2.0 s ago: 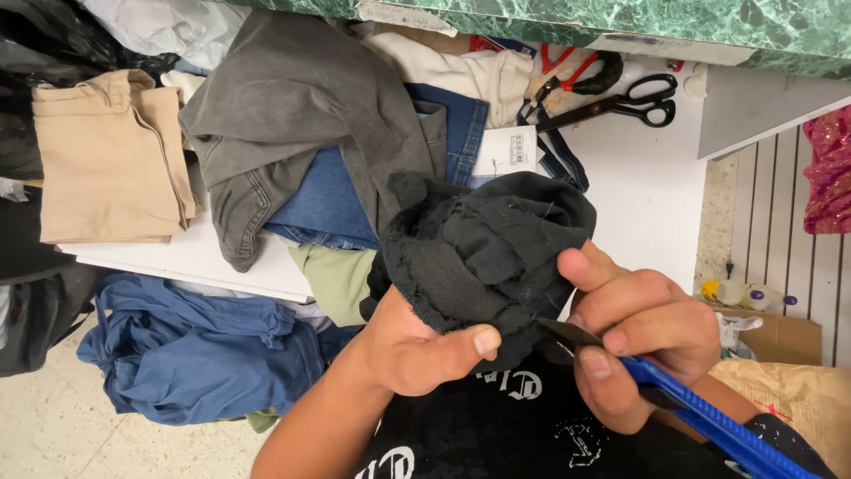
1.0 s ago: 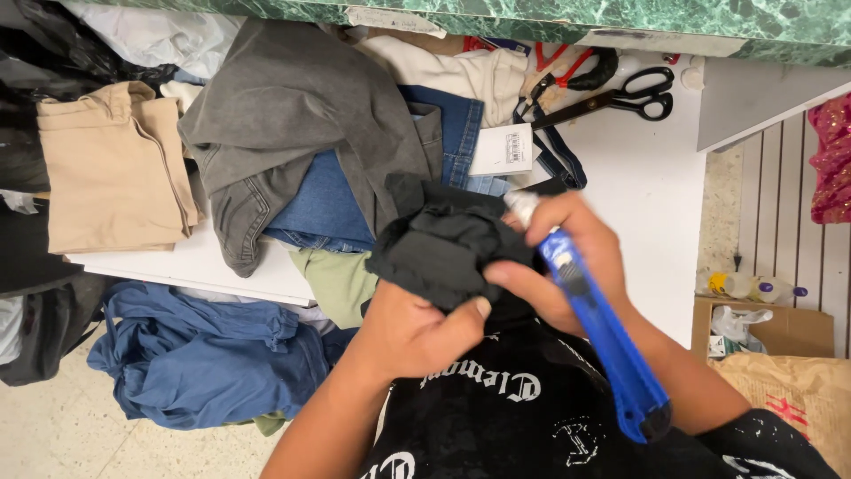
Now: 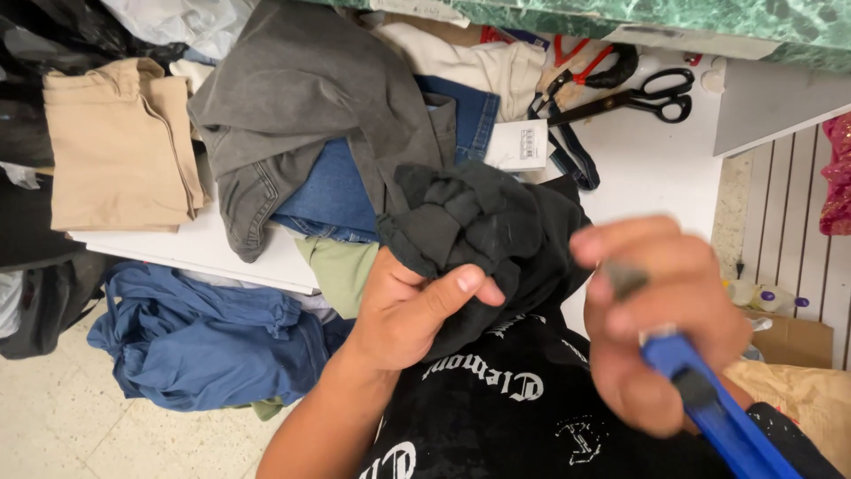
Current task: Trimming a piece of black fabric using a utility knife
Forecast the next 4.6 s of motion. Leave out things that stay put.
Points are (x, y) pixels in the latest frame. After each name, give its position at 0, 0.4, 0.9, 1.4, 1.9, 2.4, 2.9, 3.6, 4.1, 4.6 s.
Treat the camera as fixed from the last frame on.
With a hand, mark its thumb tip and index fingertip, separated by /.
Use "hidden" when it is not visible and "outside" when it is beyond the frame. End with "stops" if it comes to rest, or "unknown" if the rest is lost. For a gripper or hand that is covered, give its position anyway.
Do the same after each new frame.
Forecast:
black fabric garment: (484, 242) (477, 230) (472, 225) (474, 243) (477, 251) (478, 251) (482, 235) (473, 235) stops
blue utility knife: (702, 399) (637, 379) (615, 373) (642, 383) (668, 396) (641, 392) (669, 319) (611, 280) (663, 388) (632, 385)
left hand: (479, 274)/(500, 294) (492, 271)/(506, 304) (494, 271)/(505, 301) (499, 298)/(507, 330) (490, 323)/(488, 356) (492, 337)/(491, 356) (470, 261)/(451, 292) (461, 248)/(456, 284) (479, 252)/(478, 283) (487, 266)/(476, 289)
right hand: (652, 374)/(616, 317) (558, 310)/(576, 292) (531, 287)/(556, 284) (563, 316)/(595, 307) (583, 336)/(601, 330) (567, 333)/(582, 326) (568, 242)/(582, 215) (497, 208)/(542, 208) (551, 314)/(524, 285) (553, 316)/(581, 308)

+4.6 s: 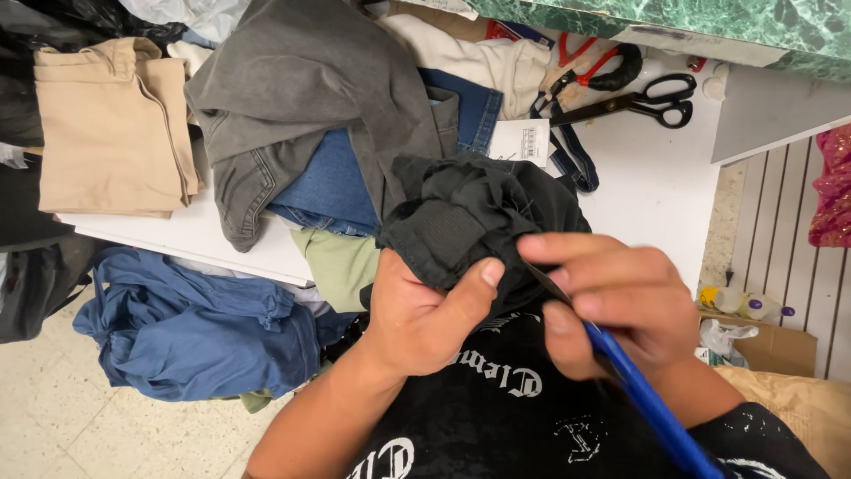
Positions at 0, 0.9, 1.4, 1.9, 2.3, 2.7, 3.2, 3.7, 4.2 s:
blue utility knife: (636, 383) (615, 377) (650, 382) (682, 395) (666, 378) (631, 365) (656, 381) (564, 314) (568, 313)
left hand: (493, 258)/(481, 282) (498, 264)/(499, 291) (501, 302)/(490, 328) (481, 315)/(512, 293) (480, 310)/(476, 330) (481, 306)/(478, 324) (474, 310)/(467, 323) (482, 251)/(490, 223) (437, 267)/(442, 253)
right hand: (556, 312)/(586, 304) (536, 288)/(567, 285) (580, 313)/(610, 301) (591, 313)/(602, 313) (596, 310)/(611, 301) (549, 294)/(573, 289) (567, 337)/(573, 323) (487, 238)/(520, 231) (499, 245)/(536, 261)

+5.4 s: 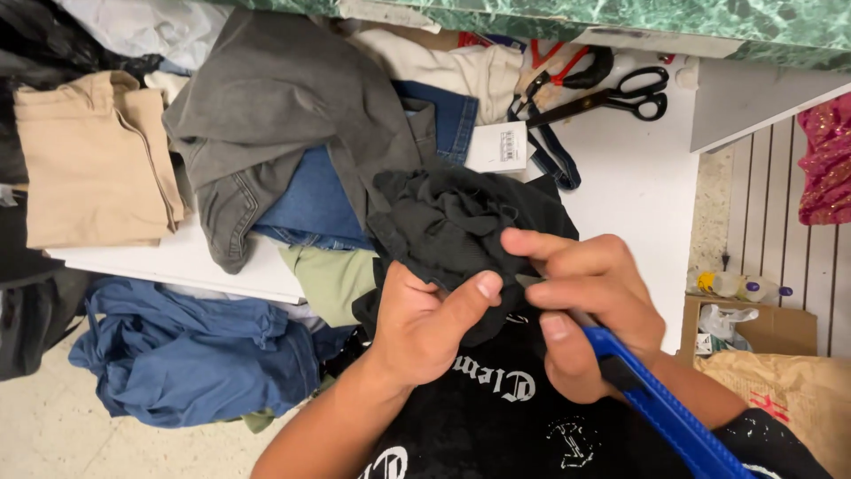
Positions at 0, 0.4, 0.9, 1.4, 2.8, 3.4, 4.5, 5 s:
black fabric garment: (460, 233) (448, 244) (457, 265) (452, 267) (444, 245) (437, 250) stops
blue utility knife: (645, 392) (614, 390) (649, 407) (628, 398) (549, 313) (606, 320) (625, 386) (607, 388)
left hand: (494, 278)/(492, 302) (491, 298)/(514, 281) (489, 343)/(519, 281) (484, 353)/(490, 347) (455, 278)/(438, 304) (439, 276)/(452, 310) (457, 317)/(459, 350) (456, 332)/(464, 354)
right hand: (558, 311)/(537, 291) (536, 313)/(562, 306) (581, 345)/(619, 342) (561, 345)/(573, 345) (461, 241)/(486, 238) (500, 280)/(528, 233) (546, 330)/(563, 316) (539, 324)/(556, 314)

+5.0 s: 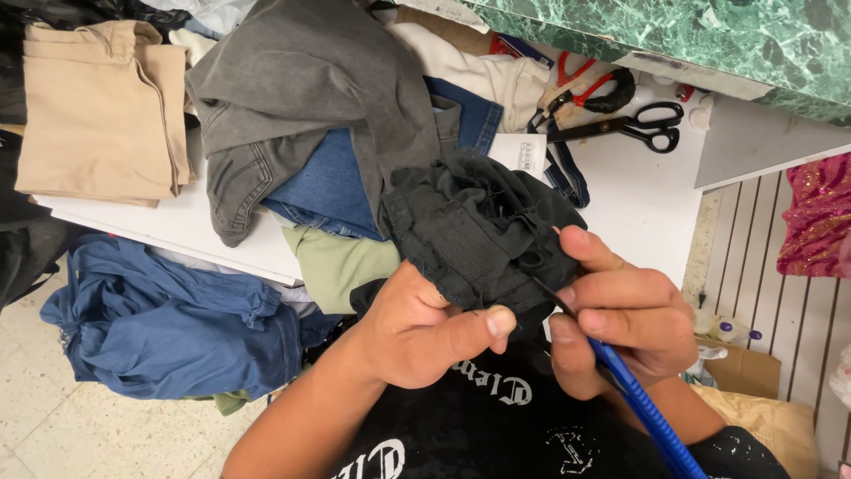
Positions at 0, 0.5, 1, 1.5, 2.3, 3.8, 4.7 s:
black fabric garment: (481, 239) (489, 233) (525, 221) (533, 226) (500, 225) (503, 222) (513, 238)
blue utility knife: (633, 392) (663, 317) (693, 250) (724, 259) (642, 298) (638, 394) (645, 412)
left hand: (507, 318)/(500, 344) (510, 303)/(497, 325) (434, 312)/(432, 265) (457, 288)/(447, 230) (496, 276)/(505, 284) (507, 273)/(510, 295) (502, 324)/(502, 347)
right hand: (567, 325)/(589, 317) (575, 232)/(601, 214) (628, 151)/(648, 163) (646, 176)/(656, 183) (512, 278)/(553, 251) (572, 300)/(575, 284) (579, 337)/(609, 328)

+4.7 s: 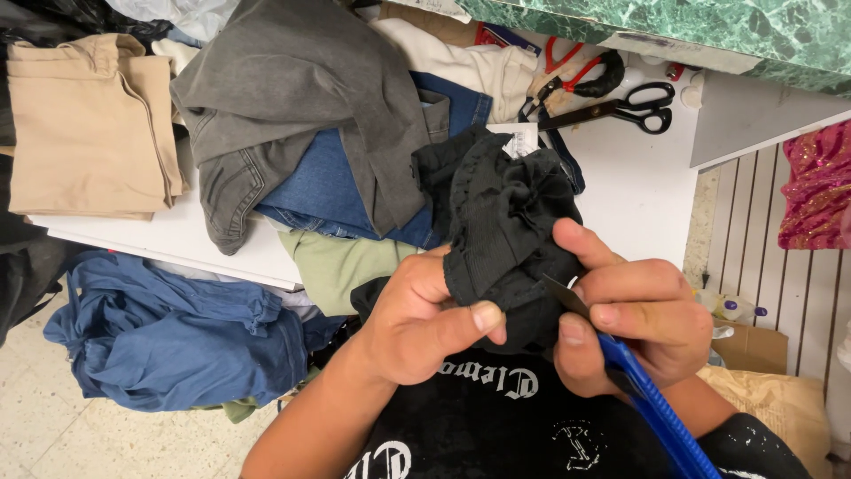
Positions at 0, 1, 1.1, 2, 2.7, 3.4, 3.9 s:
black fabric garment: (503, 226) (501, 231) (500, 229) (473, 223) (494, 214) (500, 223) (500, 222)
blue utility knife: (645, 392) (642, 389) (655, 389) (620, 302) (630, 380) (647, 390) (641, 391)
left hand: (494, 313)/(498, 336) (486, 346)/(495, 362) (480, 336)/(489, 356) (470, 256)/(475, 294) (509, 280)/(506, 310) (508, 288)/(499, 319) (506, 293)/(488, 321)
right hand: (576, 322)/(604, 311) (574, 325)/(588, 322) (580, 328)/(594, 326) (513, 215)/(559, 223) (556, 310)/(580, 301) (587, 329)/(624, 322) (578, 321)/(603, 318)

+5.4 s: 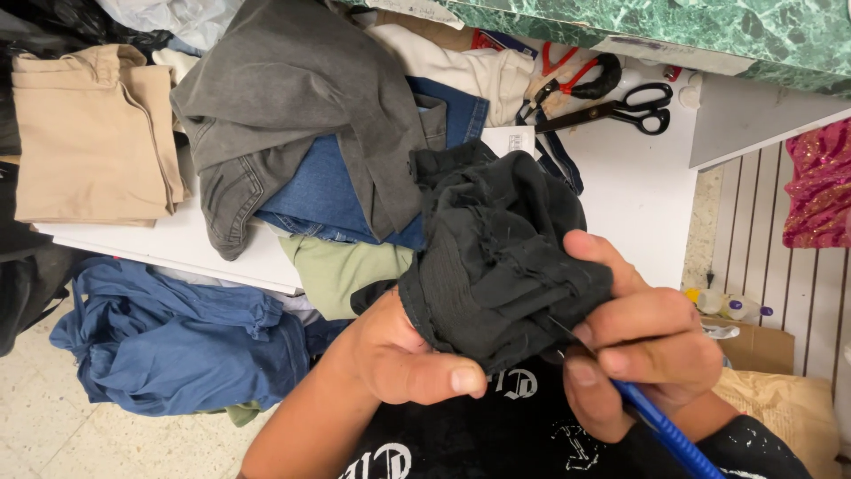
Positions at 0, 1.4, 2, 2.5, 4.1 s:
black fabric garment: (500, 259) (488, 245) (515, 232) (504, 229) (460, 249)
blue utility knife: (654, 418) (661, 367) (552, 313) (588, 326) (755, 66)
left hand: (478, 371)/(554, 284) (479, 331)/(472, 332) (454, 298)/(454, 256) (436, 301)/(440, 266) (423, 294)/(422, 270)
right hand: (592, 358)/(622, 368) (597, 298)/(601, 264) (486, 276)/(506, 266) (499, 281)/(531, 269) outside

